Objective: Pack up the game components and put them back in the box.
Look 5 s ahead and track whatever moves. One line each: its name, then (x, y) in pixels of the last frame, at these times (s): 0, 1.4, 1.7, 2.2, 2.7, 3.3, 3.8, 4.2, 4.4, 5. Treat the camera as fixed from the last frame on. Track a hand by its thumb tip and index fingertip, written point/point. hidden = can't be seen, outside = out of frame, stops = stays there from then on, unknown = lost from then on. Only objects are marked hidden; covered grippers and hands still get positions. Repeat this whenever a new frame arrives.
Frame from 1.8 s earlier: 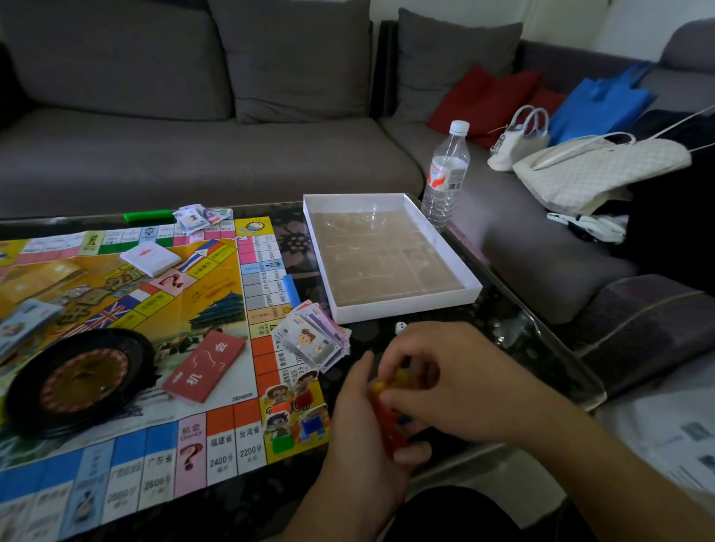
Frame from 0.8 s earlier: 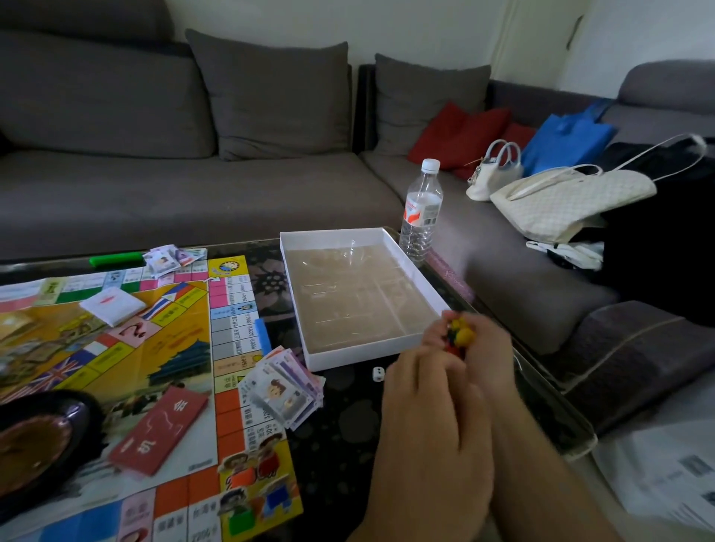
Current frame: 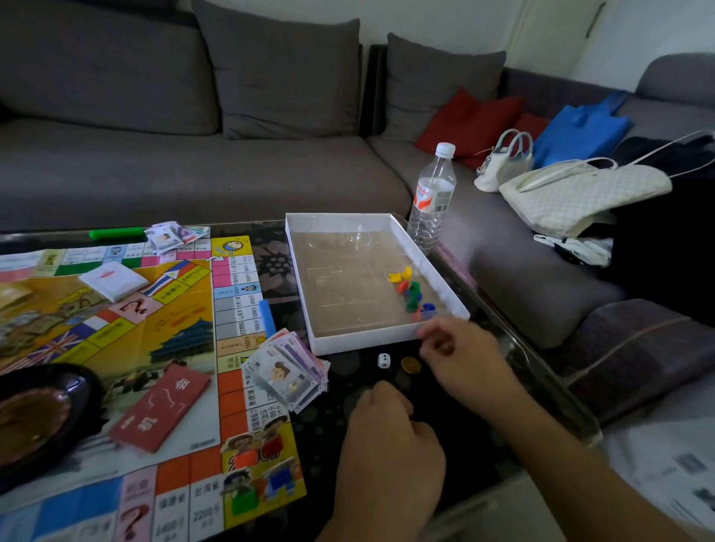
bag of green and red houses: hidden hidden hidden hidden outside outside outside outside outside (165, 322)
left hand: (413, 410)/(420, 401) (404, 447)/(410, 438) (399, 451)/(405, 440) (399, 447)/(404, 437) (411, 450)/(424, 437) outside outside outside outside (123, 266)/(181, 294)
right hand: (425, 350)/(417, 342) (430, 267)/(423, 261) (398, 343)/(387, 322) (421, 339)/(395, 328) (420, 342)/(392, 331) (117, 371)/(43, 376) (16, 395)/outside (27, 391)/outside (17, 383)/outside (147, 258)/(168, 260)

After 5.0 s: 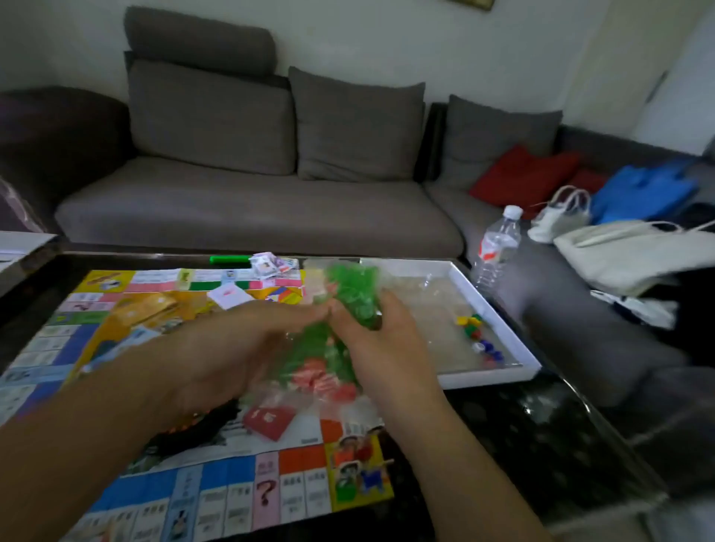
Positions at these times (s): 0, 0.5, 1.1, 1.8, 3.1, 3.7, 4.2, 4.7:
bag of green and red houses: (330, 341) (432, 323) (423, 339) hidden (433, 338) stops
paper instruction sheet: outside outside outside outside (156, 192) (244, 349) (252, 331) (225, 327)
left hand: (326, 301)/(340, 322) (407, 333)/(402, 317) (310, 320)/(318, 320) outside (45, 185)/(89, 172) (152, 243)/(177, 252) (132, 288)/(163, 260) (144, 276)/(159, 247)
right hand: (331, 296)/(339, 298) (455, 328)/(448, 307) (429, 340)/(417, 335) (242, 373)/(202, 369) (267, 264)/(301, 260) (361, 287)/(354, 258) (372, 285)/(359, 264) (355, 272)/(331, 249)

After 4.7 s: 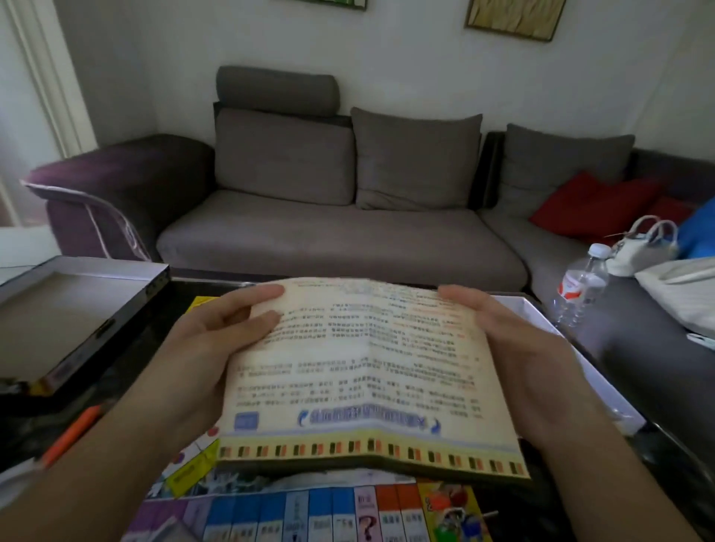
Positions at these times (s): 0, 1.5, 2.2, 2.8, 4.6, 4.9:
paper instruction sheet: (369, 374) (455, 366) (573, 382) (597, 399) (597, 399) hidden
yellow illustrated box lid: (69, 318) (69, 318) (69, 318) (69, 318) (611, 313) (607, 345)
left hand: (277, 318)/(289, 293) (383, 347)/(399, 344) (419, 370)/(438, 373) (341, 360)/(349, 357) (485, 357)/(500, 375) (510, 393)/(505, 415)
right hand: (463, 320)/(436, 296) (490, 366)/(478, 358) (581, 408)/(574, 373) (476, 381)/(464, 385) (641, 368)/(619, 359) (643, 387)/(639, 398)

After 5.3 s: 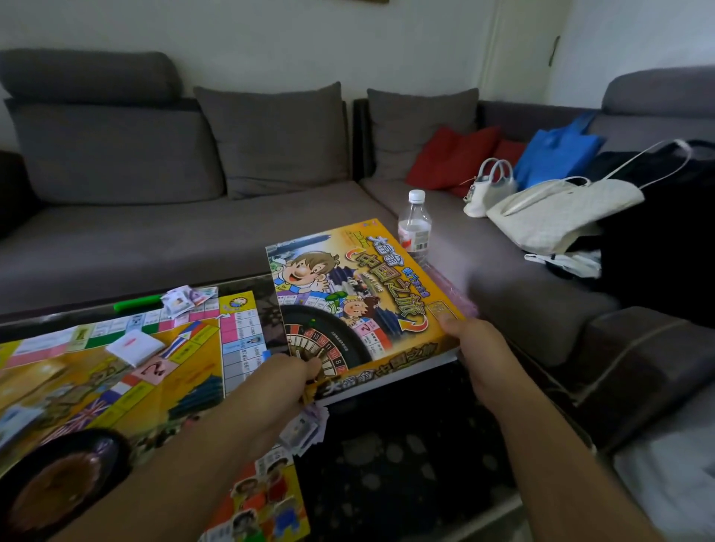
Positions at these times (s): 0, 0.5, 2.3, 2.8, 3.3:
yellow illustrated box lid: (357, 304) (341, 288) (239, 305) (191, 333) (153, 372)
white box base: (385, 378) (369, 357) (239, 320) (191, 350) (152, 392)
left hand: (320, 367)/(318, 374) (298, 345)/(294, 351) (187, 298)/(197, 320) (11, 312)/(59, 332) outside/(13, 370)
right hand: (432, 317)/(436, 326) (424, 300)/(418, 309) (364, 294)/(361, 292) (331, 316)/(327, 324) (311, 321)/(300, 340)

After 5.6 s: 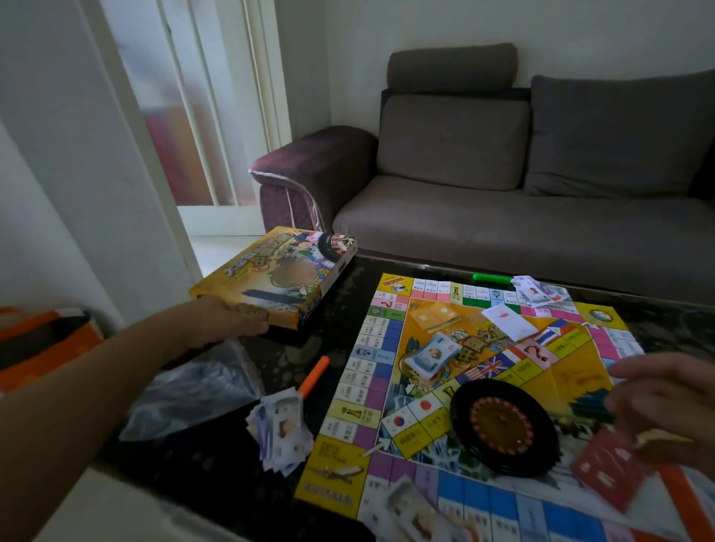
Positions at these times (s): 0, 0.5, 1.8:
empty clear plastic bag: (192, 391) (196, 336) hidden
left hand: (269, 332)/(255, 328) (199, 300)/(193, 308) unknown
right hand: (689, 487)/(612, 410) (650, 452)/(634, 431) unknown

